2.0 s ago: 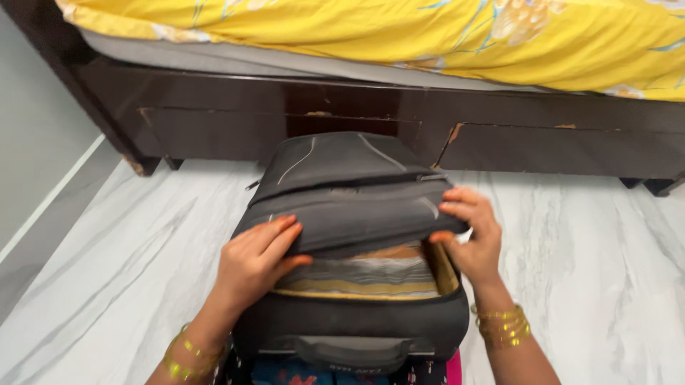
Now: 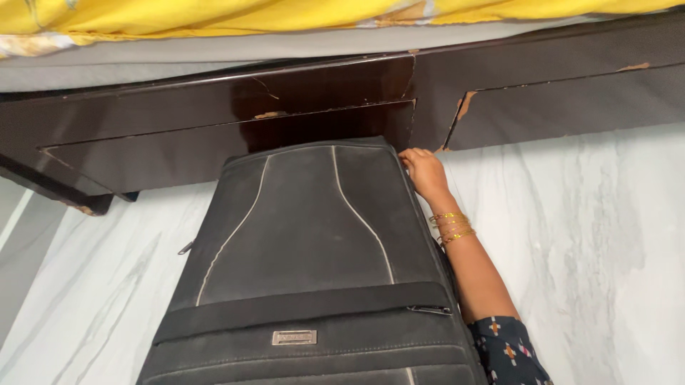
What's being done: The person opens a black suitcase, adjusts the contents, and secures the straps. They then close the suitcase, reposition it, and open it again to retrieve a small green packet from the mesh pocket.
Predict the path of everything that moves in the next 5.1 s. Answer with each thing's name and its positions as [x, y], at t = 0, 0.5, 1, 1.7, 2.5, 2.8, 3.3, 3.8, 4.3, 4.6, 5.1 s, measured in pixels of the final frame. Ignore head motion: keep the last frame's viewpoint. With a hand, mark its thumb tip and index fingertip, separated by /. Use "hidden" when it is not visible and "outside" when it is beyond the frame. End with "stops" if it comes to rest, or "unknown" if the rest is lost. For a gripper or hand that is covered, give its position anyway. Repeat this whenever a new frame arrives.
black suitcase: [312, 283] [310, 284] [314, 299] [312, 373] [312, 368] outside outside [310, 379] outside outside outside
right hand: [404, 159]/[401, 157] [419, 164]/[413, 163] [442, 207]/[433, 202] [507, 369]/[495, 353] outside/[506, 383] outside outside outside outside outside outside

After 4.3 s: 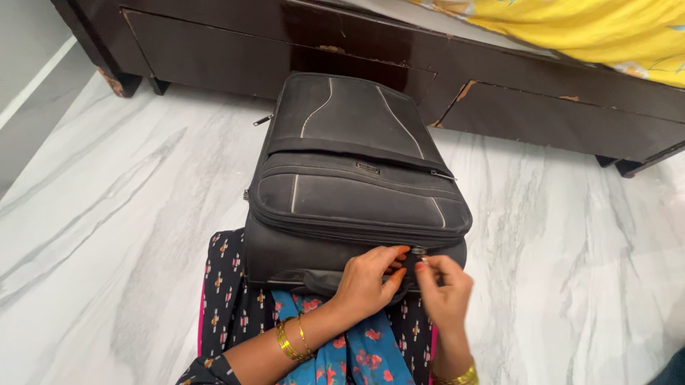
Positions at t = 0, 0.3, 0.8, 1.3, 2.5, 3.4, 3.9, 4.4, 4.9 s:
black suitcase: [356, 186] [360, 184] [356, 183] [357, 185] [331, 197] [327, 192] [329, 196] [343, 186] [346, 183]
left hand: [403, 271]/[405, 246] [397, 270]/[386, 243] [402, 263]/[403, 249] [380, 249]/[369, 253] [259, 241]/[248, 243] [216, 200]/[206, 206] [233, 207]/[228, 200] [234, 213]/[234, 208] [238, 232]/[243, 224]
right hand: [421, 262]/[422, 261] [399, 261]/[404, 258] [418, 264]/[423, 251] [411, 246]/[418, 243] [343, 243]/[349, 228] [351, 238]/[359, 231] [347, 240]/[353, 234] [347, 242]/[352, 235] [352, 241]/[355, 237]

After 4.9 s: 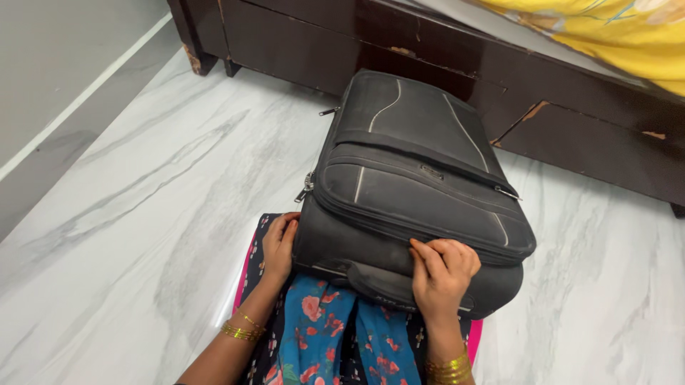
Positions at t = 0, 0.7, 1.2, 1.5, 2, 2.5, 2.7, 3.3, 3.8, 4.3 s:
left hand: [294, 221]/[299, 214] [291, 240]/[297, 220] [295, 237]/[294, 220] [299, 230]/[296, 218] [317, 257]/[294, 230] [333, 288]/[327, 272] [346, 301]/[346, 283] [347, 302]/[355, 290] [386, 294]/[399, 280] [383, 300]/[391, 285]
right hand: [411, 248]/[417, 244] [404, 303]/[407, 288] [417, 300]/[422, 279] [419, 297]/[421, 278] [412, 300]/[420, 284] [411, 312]/[423, 313] [403, 310]/[420, 306] [404, 313]/[411, 308] [404, 307]/[403, 311] [397, 304]/[388, 302]

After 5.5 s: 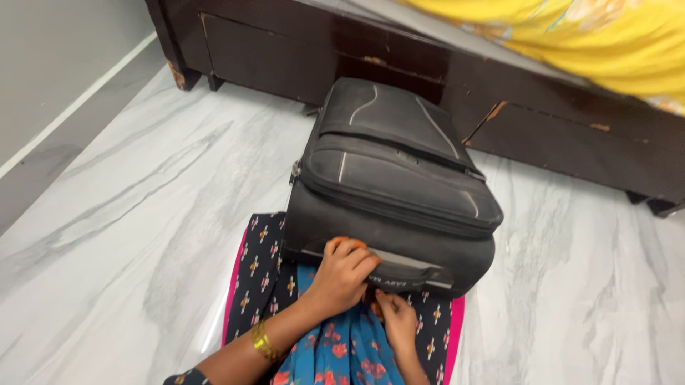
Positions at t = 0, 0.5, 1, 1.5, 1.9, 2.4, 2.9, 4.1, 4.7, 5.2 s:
black suitcase: [391, 187] [386, 187] [389, 192] [384, 188] [383, 192] [387, 198] [406, 171] [425, 95] [425, 94] [426, 103]
left hand: [365, 275]/[377, 259] [364, 281]/[376, 262] [356, 337]/[362, 317] [353, 306]/[358, 294] [350, 304]/[357, 289] [347, 293]/[349, 283] [365, 244]/[369, 241] [381, 130]/[382, 95] [379, 144]/[383, 92] [359, 157]/[377, 111]
right hand: [380, 290]/[374, 299] [403, 288]/[396, 283] [396, 283]/[382, 272] [392, 279]/[377, 273] [391, 278]/[375, 275] [404, 278]/[392, 264] [435, 212]/[411, 208] [476, 51]/[450, 58] [475, 56]/[454, 56] [462, 87]/[451, 85]

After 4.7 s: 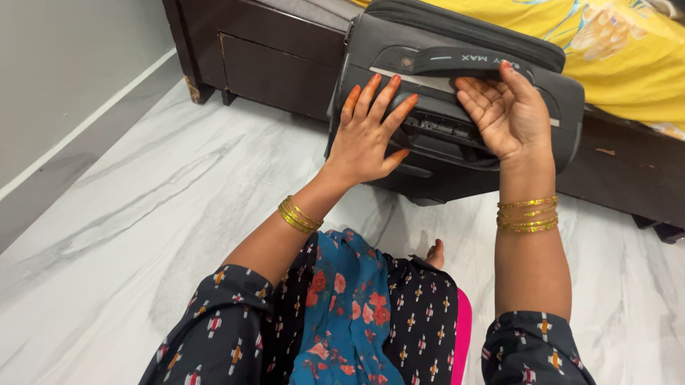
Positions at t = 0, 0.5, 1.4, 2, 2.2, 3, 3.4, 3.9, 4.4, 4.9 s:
black suitcase: [455, 102] [457, 111] [443, 157] [396, 198] [395, 196] [394, 197] [396, 196] [398, 194] [384, 191] [367, 198]
left hand: [405, 153]/[414, 97] [384, 166]/[407, 116] [369, 225]/[383, 196] [349, 264]/[356, 277] [349, 266]/[353, 281] [359, 270]/[361, 268] [365, 270]/[363, 269] [358, 270]/[364, 273] [305, 264]/[323, 267] [292, 262]/[312, 265]
right hand: [508, 64]/[484, 66] [494, 95]/[482, 93] [457, 191]/[440, 196] [380, 286]/[367, 288] [378, 303]/[368, 299] [472, 286]/[484, 304] [473, 286]/[484, 307] [473, 286]/[483, 306] [451, 293]/[466, 312] [471, 231]/[469, 230]

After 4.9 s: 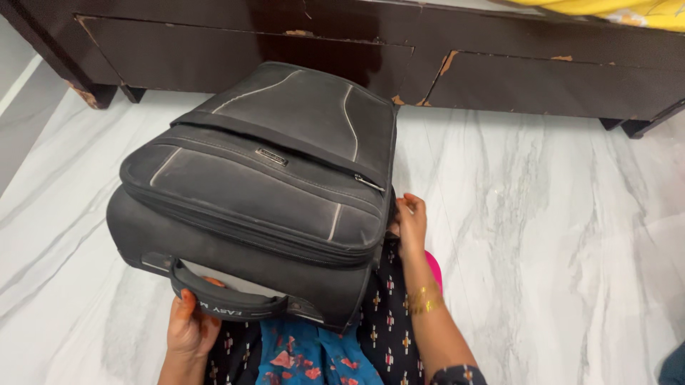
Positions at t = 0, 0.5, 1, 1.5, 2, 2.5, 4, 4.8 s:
black suitcase: [268, 195] [268, 196] [274, 193] [273, 199] [275, 205] [276, 199] [301, 180] [315, 201]
left hand: [182, 292]/[214, 285] [186, 291]/[219, 285] [263, 302]/[211, 285] [249, 299]/[208, 276] [237, 300]/[198, 278] [210, 283]/[182, 258] [217, 231]/[223, 227] [284, 291]/[255, 256]
right hand: [399, 200]/[400, 199] [388, 192]/[374, 194] [387, 190]/[374, 188] [383, 196]/[371, 195] [385, 205]/[379, 207] [386, 211]/[392, 209] [390, 222]/[396, 210] [414, 209]/[397, 198]

